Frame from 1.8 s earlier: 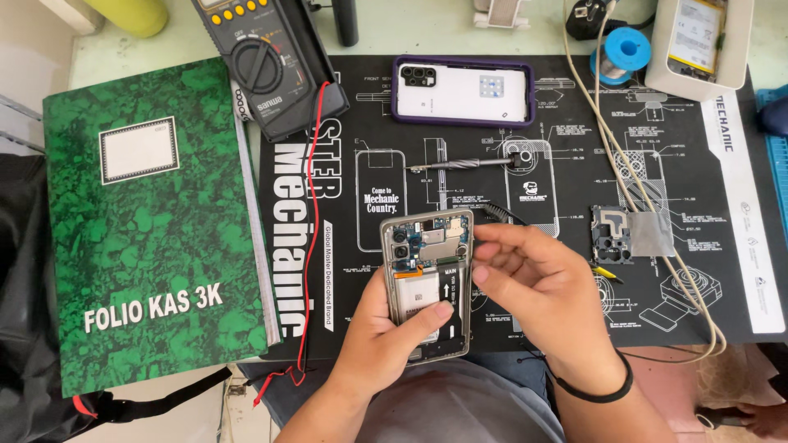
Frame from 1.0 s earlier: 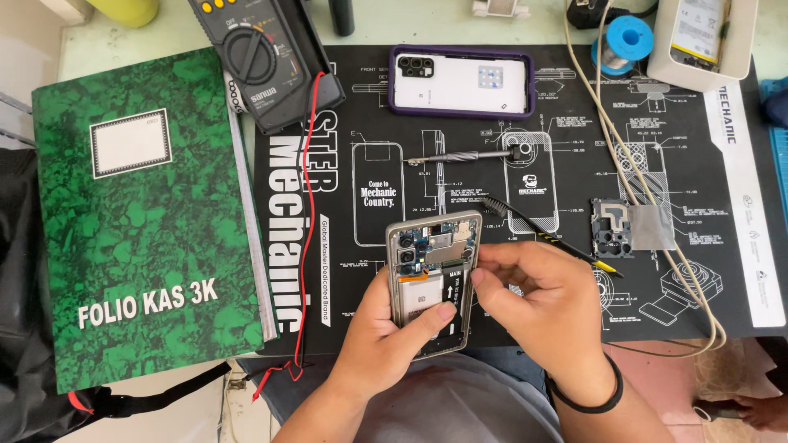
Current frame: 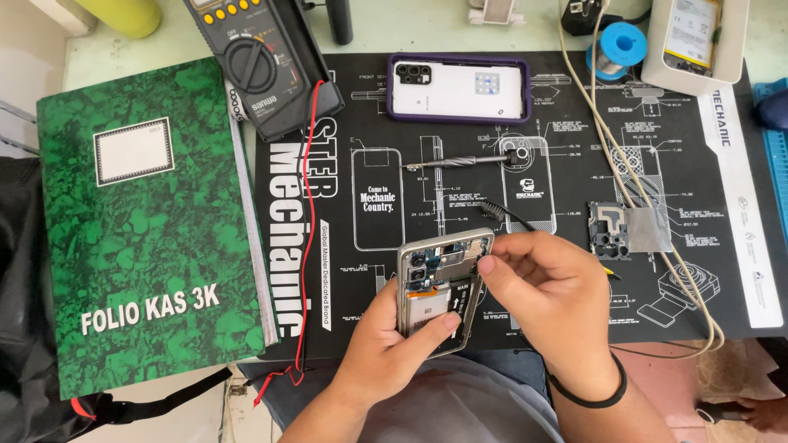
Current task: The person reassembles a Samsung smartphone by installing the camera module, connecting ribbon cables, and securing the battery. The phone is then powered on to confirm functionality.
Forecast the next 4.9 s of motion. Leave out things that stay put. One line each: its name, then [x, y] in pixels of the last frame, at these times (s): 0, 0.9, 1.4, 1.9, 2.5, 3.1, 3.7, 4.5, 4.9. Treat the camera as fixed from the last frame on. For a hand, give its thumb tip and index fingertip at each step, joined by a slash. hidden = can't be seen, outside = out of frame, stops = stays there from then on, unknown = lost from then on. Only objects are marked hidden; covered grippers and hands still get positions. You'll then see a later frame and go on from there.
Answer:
right hand: [485, 262]/[493, 253] [490, 263]/[490, 254] [489, 266]/[490, 253] [488, 263]/[492, 255] [490, 266]/[493, 255] [491, 265]/[492, 257] [477, 252]/[473, 247] [438, 287]/[442, 247] [438, 289]/[439, 254]

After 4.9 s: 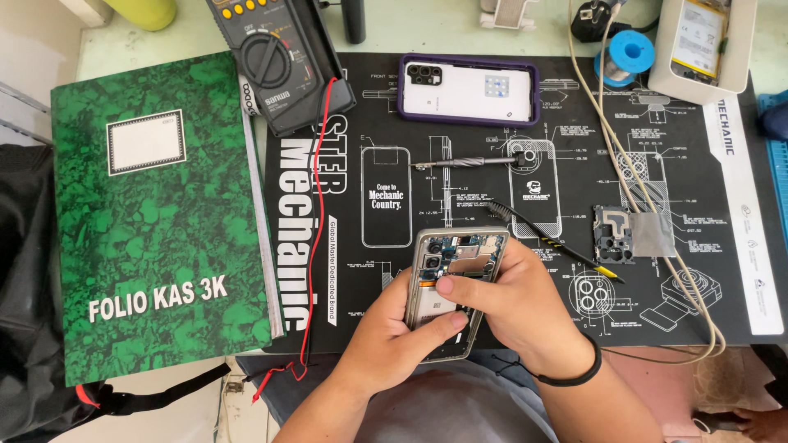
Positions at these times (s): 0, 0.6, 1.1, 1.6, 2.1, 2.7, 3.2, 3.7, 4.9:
silver Samsung smartphone: [449, 294] [449, 292] [449, 292] [450, 292] [464, 305] [463, 281] [464, 282] [483, 271] [527, 244]
left hand: [457, 323]/[455, 276] [456, 317]/[451, 279] [456, 319]/[451, 277] [457, 320]/[452, 276] [455, 380]/[463, 260] [484, 365]/[445, 239] [487, 369]/[446, 240] [517, 355]/[480, 230] [492, 307]/[445, 226]
right hand: [444, 285]/[446, 251] [443, 283]/[445, 249] [448, 279]/[448, 249] [446, 275]/[446, 248] [464, 264]/[486, 200] [467, 304]/[464, 248] [470, 303]/[466, 258] [521, 270]/[496, 251] [579, 233]/[524, 198]

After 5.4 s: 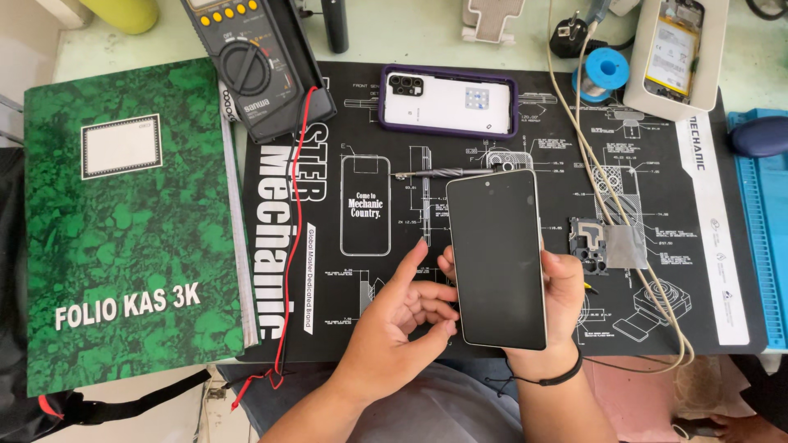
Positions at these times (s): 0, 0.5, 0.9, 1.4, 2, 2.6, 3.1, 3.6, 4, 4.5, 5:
silver Samsung smartphone: [496, 260] [489, 264] [467, 269] [455, 264] [445, 254] stops
left hand: [449, 328]/[422, 242] [464, 339]/[436, 245] [455, 327]/[430, 240] [444, 328]/[413, 239] [425, 304]/[406, 235] stops
right hand: [550, 252]/[489, 224] [548, 255]/[467, 234] [533, 265]/[474, 244] [516, 252]/[458, 251] [495, 259]/[447, 241] stops

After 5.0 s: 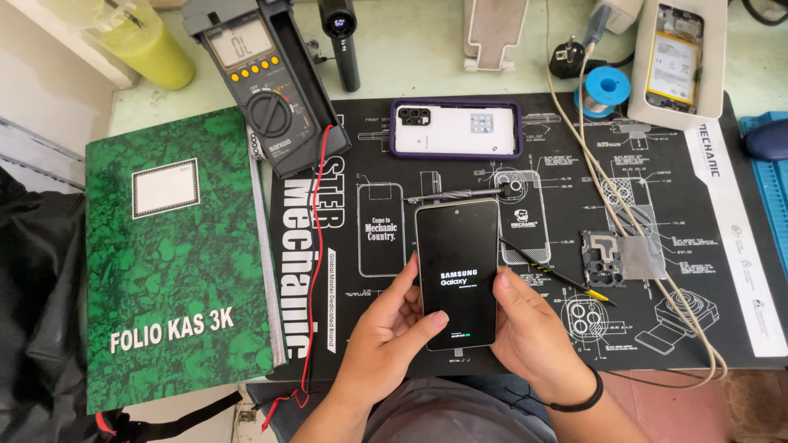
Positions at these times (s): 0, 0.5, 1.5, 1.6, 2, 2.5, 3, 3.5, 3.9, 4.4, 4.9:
silver Samsung smartphone: [458, 274] [459, 274] [460, 274] [460, 274] [459, 275] [459, 275] [425, 277] [446, 277] stops
left hand: [441, 321]/[421, 256] [440, 320]/[420, 254] [442, 319]/[424, 253] [442, 319]/[424, 253] [441, 320]/[423, 254] [442, 319]/[424, 253] [410, 317]/[390, 251] [432, 319]/[412, 259] stops
right hand: [505, 275]/[462, 264] [504, 275]/[463, 266] [505, 274]/[468, 263] [506, 274]/[468, 264] [505, 274]/[466, 265] [505, 274]/[465, 263] [477, 279]/[448, 271] [492, 279]/[460, 267] stops

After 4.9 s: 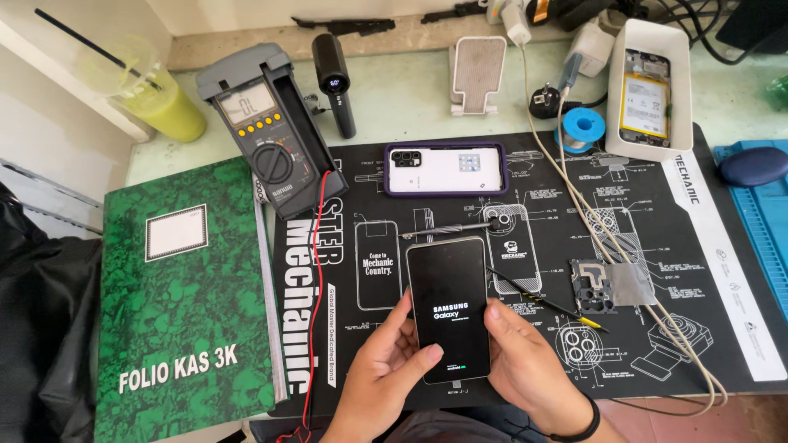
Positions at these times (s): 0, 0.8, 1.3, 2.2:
right hand: [492, 308]/[457, 300] [494, 308]/[458, 300] [494, 309]/[458, 302] [483, 340]/[465, 307]

